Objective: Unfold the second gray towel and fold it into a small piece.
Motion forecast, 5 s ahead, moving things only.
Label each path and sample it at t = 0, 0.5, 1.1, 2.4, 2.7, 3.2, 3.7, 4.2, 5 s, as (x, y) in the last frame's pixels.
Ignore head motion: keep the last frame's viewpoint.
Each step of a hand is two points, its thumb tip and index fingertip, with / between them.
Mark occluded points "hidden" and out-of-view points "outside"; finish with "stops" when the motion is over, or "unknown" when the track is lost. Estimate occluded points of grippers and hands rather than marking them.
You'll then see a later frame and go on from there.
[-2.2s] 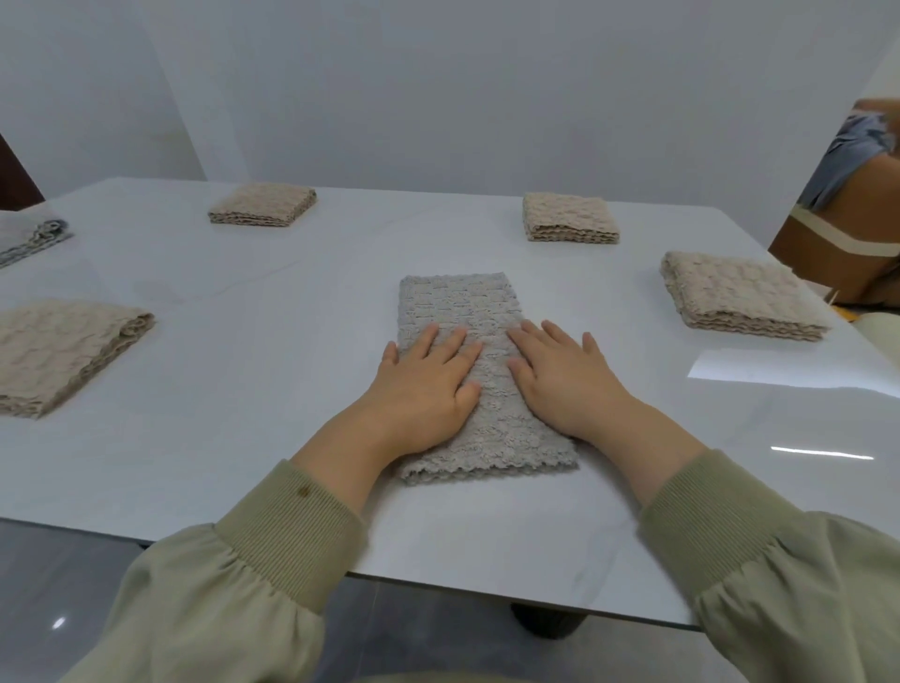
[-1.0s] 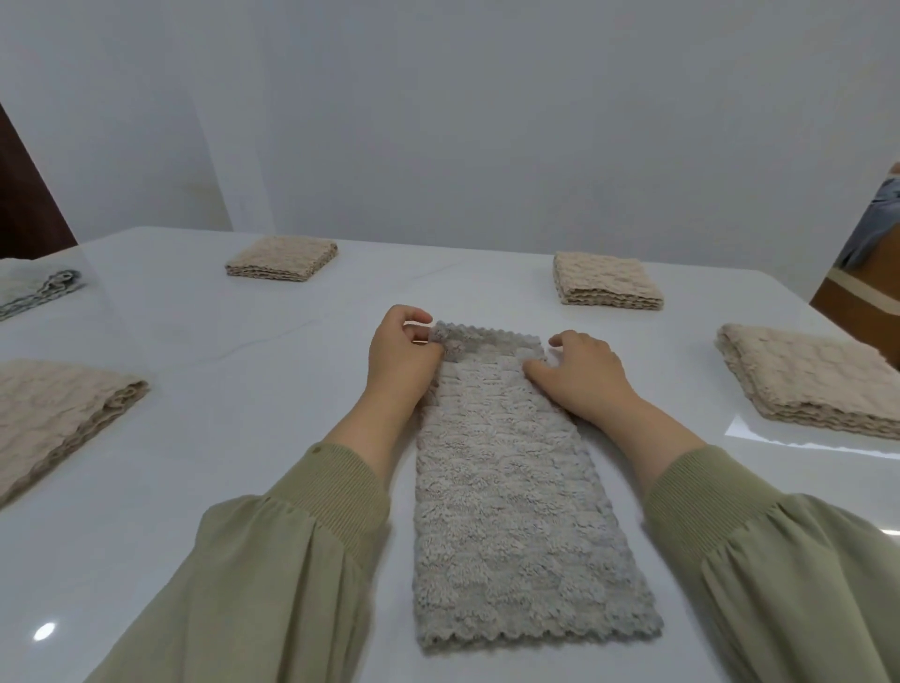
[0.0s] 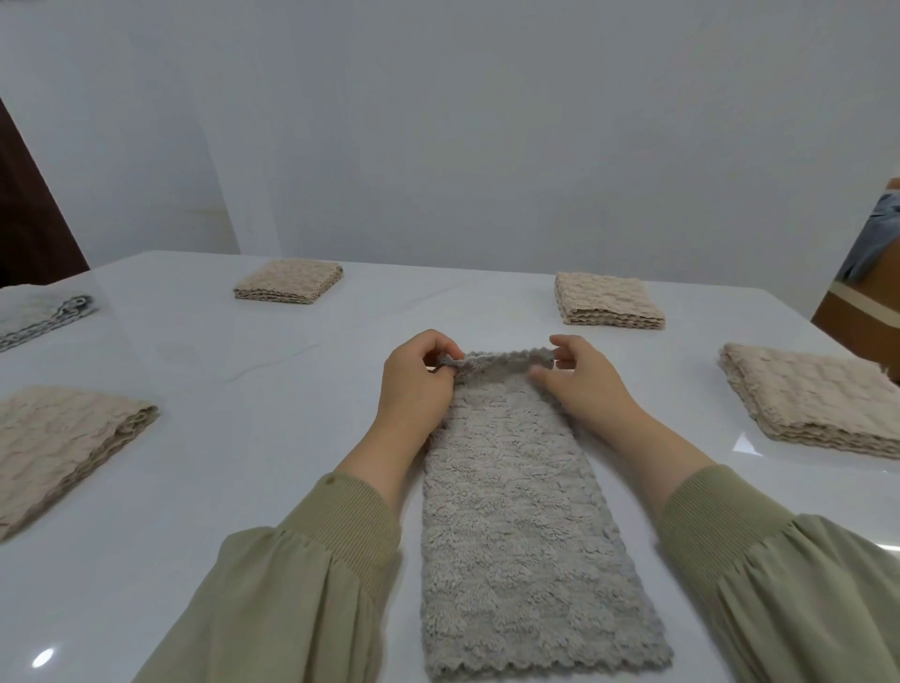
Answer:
gray textured towel: (516, 486) (517, 486) (515, 482) (516, 478) (515, 479) (514, 478) (516, 481) (516, 475) (474, 287)
left hand: (443, 368)/(462, 359) (430, 365)/(454, 357) (443, 354)/(457, 329) (470, 356)/(469, 336) (466, 336)/(464, 355) (460, 337)/(465, 324) (460, 343)/(467, 330) (455, 329)/(460, 322) (419, 63)/(427, 35)
right hand: (531, 364)/(544, 335) (539, 353)/(538, 363) (553, 353)/(557, 343) (539, 353)/(536, 339) (538, 313)/(532, 323) (535, 336)/(543, 339) (546, 338)/(553, 326) (536, 326)/(539, 313) (585, 101)/(597, 105)

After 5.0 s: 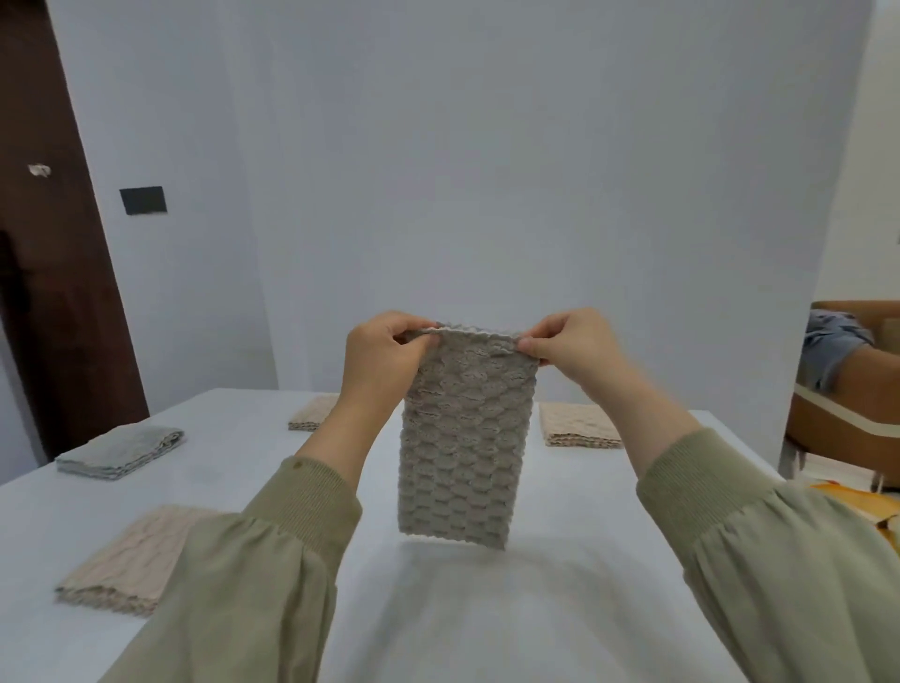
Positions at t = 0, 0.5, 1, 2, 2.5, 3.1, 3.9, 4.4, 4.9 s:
gray textured towel: (464, 439) (472, 472) (491, 448) (480, 498) (490, 521) (491, 527) (484, 528) stops
left hand: (435, 336)/(439, 326) (425, 328)/(432, 309) (430, 340)/(440, 343) (441, 398)/(446, 410) (457, 526)/(454, 534) (451, 539)/(456, 521) (438, 513)/(434, 499) (456, 480)/(450, 478) (452, 480)/(456, 462)
right hand: (515, 343)/(520, 347) (509, 339)/(507, 335) (531, 337)/(533, 337) (513, 404)/(510, 401) (538, 523)/(535, 522) (538, 536)/(535, 532) (472, 517)/(478, 492) (471, 516)/(478, 487) (504, 495)/(501, 471)

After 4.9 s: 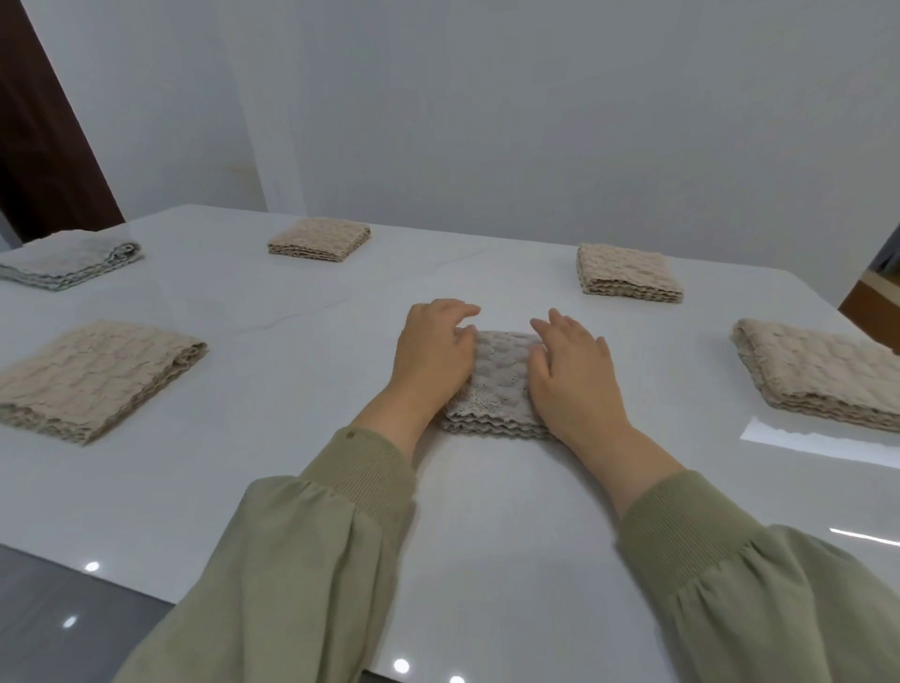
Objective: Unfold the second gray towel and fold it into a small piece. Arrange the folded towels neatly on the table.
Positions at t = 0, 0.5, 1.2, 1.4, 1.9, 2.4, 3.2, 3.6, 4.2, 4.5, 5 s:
gray textured towel: (499, 377) (505, 381) (642, 482) (629, 481) (624, 477) (624, 469) (637, 475) (634, 470) (622, 468) (621, 467) (623, 491)
left hand: (469, 319)/(474, 298) (485, 365)/(467, 335) (614, 443)/(587, 390) (621, 451)/(619, 401) (618, 453)/(613, 399) (604, 454)/(591, 396) (566, 399)/(540, 358) (578, 387)/(555, 357) (586, 394)/(565, 365) (574, 394)/(556, 363) (586, 343)/(575, 301)
right hand: (536, 342)/(533, 314) (543, 365)/(555, 338) (700, 424)/(703, 401) (647, 450)/(646, 408) (646, 455)/(636, 407) (659, 442)/(664, 385) (748, 422)/(740, 388) (725, 404)/(697, 411) (704, 420)/(698, 390) (733, 424)/(719, 394) (627, 361)/(616, 340)

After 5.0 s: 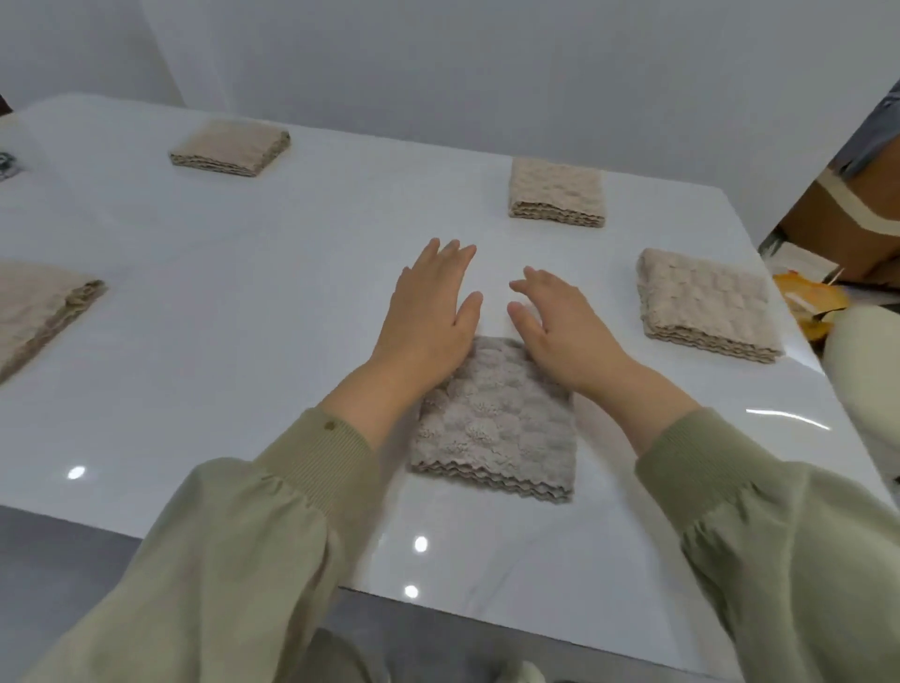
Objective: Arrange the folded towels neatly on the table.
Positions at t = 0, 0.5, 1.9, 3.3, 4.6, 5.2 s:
gray textured towel: (496, 415) (496, 415) (500, 412) (362, 335) stops
beige folded towel: (34, 310) (34, 310) (34, 310) (34, 310) (6, 300) (1, 302)
left hand: (471, 286)/(467, 241) (425, 322)/(406, 290) (482, 419)/(401, 431) outside outside outside
right hand: (513, 301)/(512, 277) (516, 268)/(500, 261) (475, 323)/(447, 323) (60, 212)/(109, 198) (61, 261)/(118, 253) (34, 275)/(100, 265)

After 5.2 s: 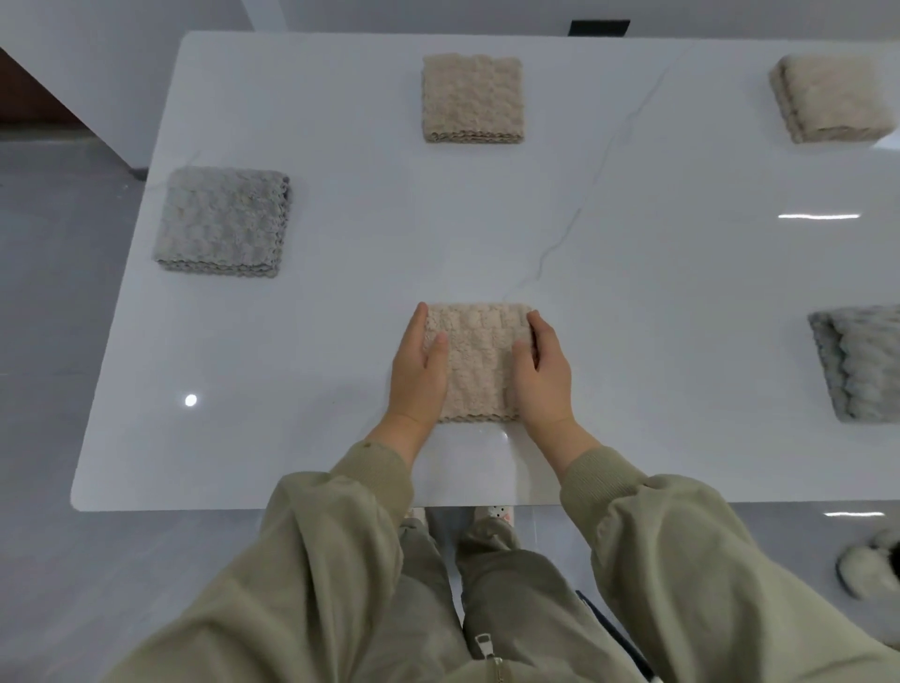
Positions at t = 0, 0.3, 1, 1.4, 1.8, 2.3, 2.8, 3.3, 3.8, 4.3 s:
light gray folded towel: (225, 220) (225, 220) (225, 220) (225, 220) (225, 220) (225, 220) (225, 220) (227, 222) (215, 219) (197, 214)
left hand: (440, 331)/(421, 302) (404, 351)/(382, 322) (458, 397)/(410, 416) (463, 386)/(409, 403) (393, 354)/(344, 313) (149, 318)/(99, 241) (116, 206)/(116, 183) (161, 183)/(167, 168) (161, 192)/(163, 173) (128, 185)/(130, 127)
right hand: (519, 338)/(533, 308) (534, 314)/(533, 283) (447, 306)/(424, 309) (447, 306)/(425, 308) (416, 294)/(403, 254) (228, 298)/(247, 240) (257, 198)/(280, 177) (250, 179)/(274, 161) (246, 191)/(272, 169) (195, 188)/(236, 156)

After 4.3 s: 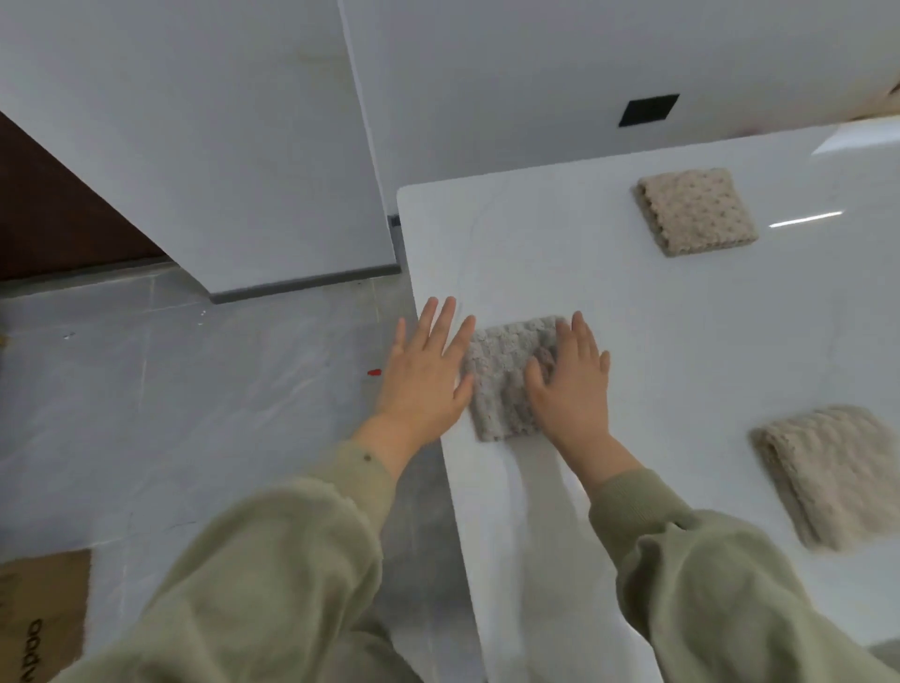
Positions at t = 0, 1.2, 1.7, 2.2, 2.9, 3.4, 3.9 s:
left hand: (472, 365)/(466, 308) (527, 315)/(546, 299) (536, 339)/(559, 322) (534, 335)/(567, 300) (472, 154)/(510, 109) (462, 77)/(503, 42) (556, 102)/(599, 84)
right hand: (536, 356)/(561, 316) (554, 428)/(597, 435) (547, 394)/(585, 410) (555, 389)/(600, 402) (492, 173)/(535, 169) (483, 99)/(524, 97) (574, 114)/(614, 132)

